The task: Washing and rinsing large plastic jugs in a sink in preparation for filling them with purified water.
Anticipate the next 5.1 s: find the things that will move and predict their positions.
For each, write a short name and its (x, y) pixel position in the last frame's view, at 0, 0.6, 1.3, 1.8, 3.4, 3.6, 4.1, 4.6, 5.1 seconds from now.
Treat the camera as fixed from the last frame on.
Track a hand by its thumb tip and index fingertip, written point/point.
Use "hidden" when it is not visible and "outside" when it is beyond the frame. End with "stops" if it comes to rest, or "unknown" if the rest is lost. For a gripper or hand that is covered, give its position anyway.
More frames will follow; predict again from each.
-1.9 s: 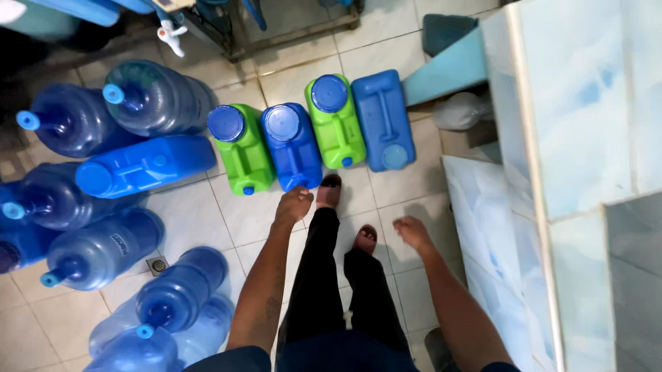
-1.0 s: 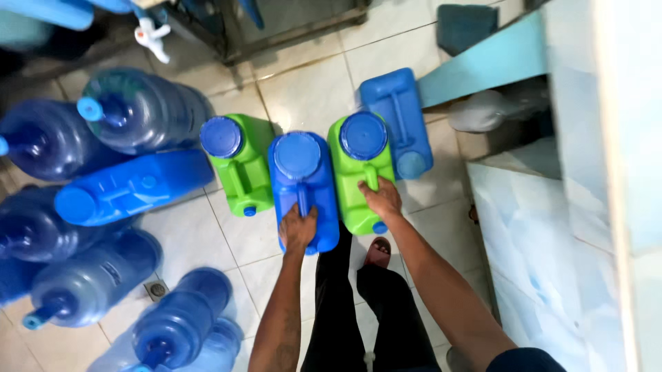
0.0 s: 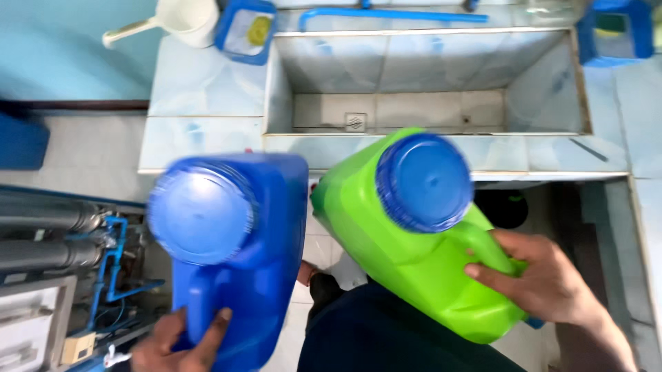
blue plastic jug with blue cap: (236, 258) (339, 93) (350, 31) (357, 62) (371, 51) (371, 51) (341, 79) (327, 74) (327, 74)
green plastic jug with blue cap: (424, 232) (627, 113) (471, 26) (421, 71) (412, 80) (412, 80) (411, 82) (411, 81) (406, 92)
left hand: (232, 313)/(215, 314) (307, 114)/(302, 119) (334, 74)/(328, 70) (357, 93)/(351, 96) unknown
right hand: (465, 275)/(477, 271) outside (482, 56)/(486, 52) (426, 90)/(430, 89) (429, 139)/(433, 128) (431, 140)/(435, 128) (407, 92)/(419, 85) (395, 42)/(396, 45) (420, 40)/(419, 33)

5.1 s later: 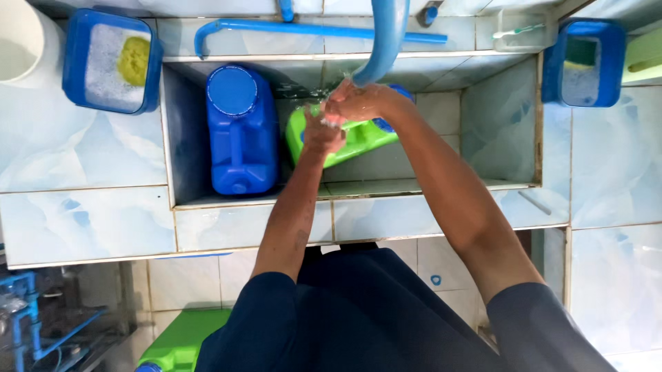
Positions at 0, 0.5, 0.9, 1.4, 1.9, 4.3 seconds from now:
green plastic jug with blue cap: (346, 132) (353, 127) (366, 129) (360, 126) (330, 136) (345, 136)
left hand: (343, 132)/(345, 116) (335, 113)/(334, 121) (393, 133)/(393, 136) (369, 127)/(363, 111) (351, 134)/(325, 139) (364, 126)/(350, 127)
right hand: (358, 88)/(356, 82) (338, 114)/(339, 107) (325, 109)/(333, 106) (356, 117)/(363, 107) (312, 103)/(324, 99) (331, 96)/(336, 104)

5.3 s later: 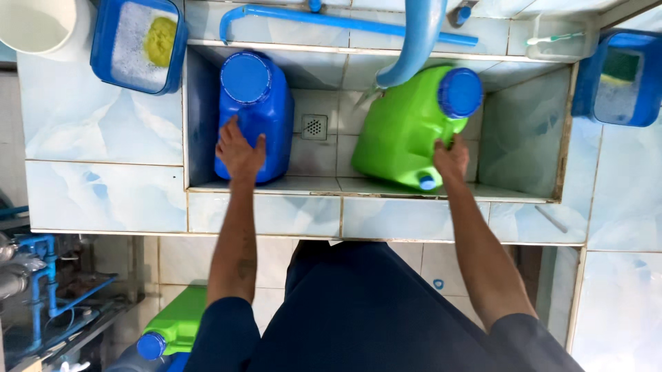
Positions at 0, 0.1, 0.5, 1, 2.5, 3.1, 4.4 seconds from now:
blue plastic jug with blue cap: (254, 116) (257, 121) (318, 122) (360, 115) (308, 126) (302, 123) (268, 120)
green plastic jug with blue cap: (414, 129) (429, 132) (480, 128) (492, 126) stops
left hand: (263, 137)/(239, 117) (257, 141)/(233, 123) (317, 139)/(305, 131) (361, 124)/(360, 102) (294, 135)/(277, 135) (269, 143)/(257, 144) (272, 133)/(257, 133)
right hand: (434, 144)/(443, 141) (459, 142)/(468, 137) (487, 140)/(506, 124) (330, 89)/(330, 105) (340, 74)/(342, 84) (341, 84)/(344, 94) (344, 100)/(349, 103)

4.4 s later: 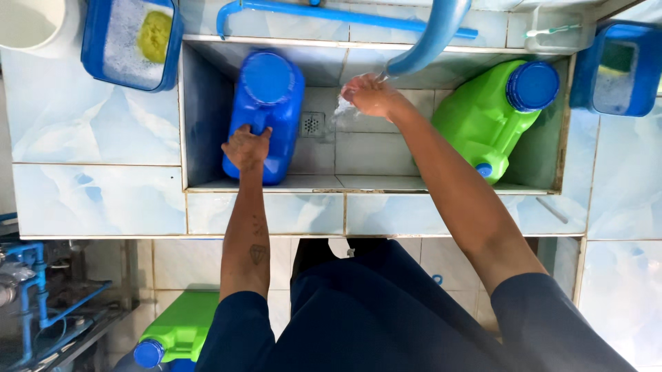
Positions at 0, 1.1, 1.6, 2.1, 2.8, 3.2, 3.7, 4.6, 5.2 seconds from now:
blue plastic jug with blue cap: (265, 117) (246, 114) (251, 112) (251, 109) (244, 115) (249, 104) (241, 102) (253, 115) (272, 136)
green plastic jug with blue cap: (490, 119) (436, 123) (403, 118) stops
yellow and green sponge: (154, 36) (154, 36) (154, 36) (154, 36) (154, 36) (167, 20) (199, 34) (266, 61) (283, 107)
left hand: (269, 130)/(253, 131) (246, 133)/(232, 132) (248, 130)/(244, 126) (254, 131)/(239, 124) (255, 134)/(239, 127) (258, 134)/(250, 131) (244, 144)/(249, 131) (255, 136)/(244, 117) (257, 139)/(264, 134)
right hand: (344, 95)/(348, 98) (450, 143)/(467, 116) (406, 141)/(428, 118) outside outside (143, 62)/(138, 33) (148, 64)/(155, 70) (262, 40)/(261, 41) (292, 110)/(278, 98)

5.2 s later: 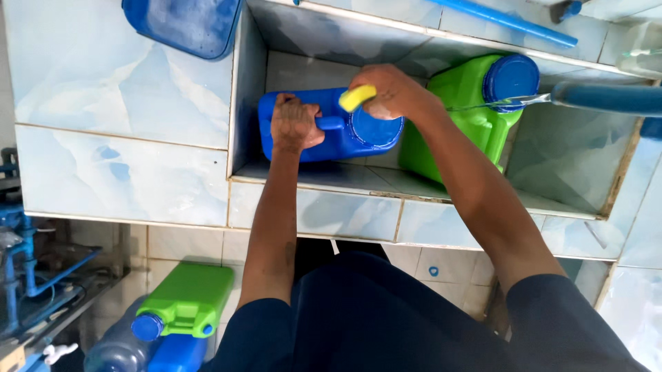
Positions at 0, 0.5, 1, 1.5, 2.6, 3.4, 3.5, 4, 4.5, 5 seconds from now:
yellow and green sponge: (358, 97) (348, 124) (351, 106) (348, 119) (397, 97) (404, 106) (407, 97) (367, 116) (395, 88) (402, 97)
right hand: (374, 104)/(357, 88) (341, 135)/(344, 125) (346, 105)/(349, 103) (345, 139)/(346, 107) (377, 102)/(396, 120) (414, 113)/(399, 128) (400, 109)/(403, 117) (363, 136)/(360, 110) (378, 108)/(378, 85) (396, 116)/(394, 94)

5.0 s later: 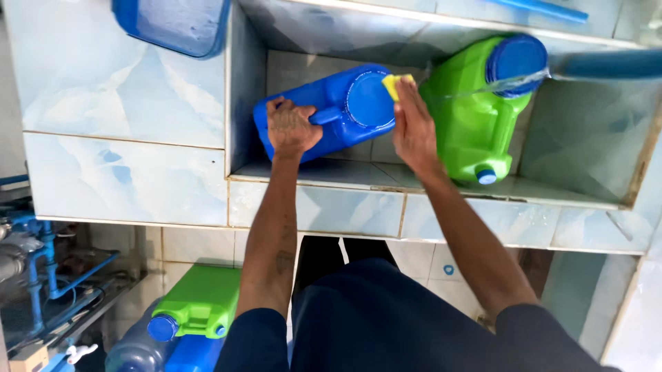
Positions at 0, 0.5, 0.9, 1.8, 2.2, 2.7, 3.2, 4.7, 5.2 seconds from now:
blue plastic jug with blue cap: (327, 114) (327, 92) (332, 88) (328, 88) (335, 92) (338, 92) (340, 100) (345, 98) (344, 95)
yellow and green sponge: (398, 87) (345, 89) (309, 91) (312, 85) (318, 87) (310, 85) (347, 138) (349, 57) (362, 93)
left hand: (314, 122)/(313, 115) (321, 89)/(308, 76) (332, 91)/(300, 62) (338, 98)/(301, 67) (337, 98)/(309, 72) (318, 125)/(307, 99) (339, 122)/(328, 100) (296, 91)/(293, 114) (301, 89)/(297, 112)
right hand: (394, 107)/(390, 84) (314, 132)/(308, 117) (334, 156)/(312, 122) (332, 137)/(334, 130) (334, 134)/(333, 128) (331, 140)/(328, 124) (354, 156)/(342, 136) (341, 65)/(339, 62) (347, 98)/(363, 76)

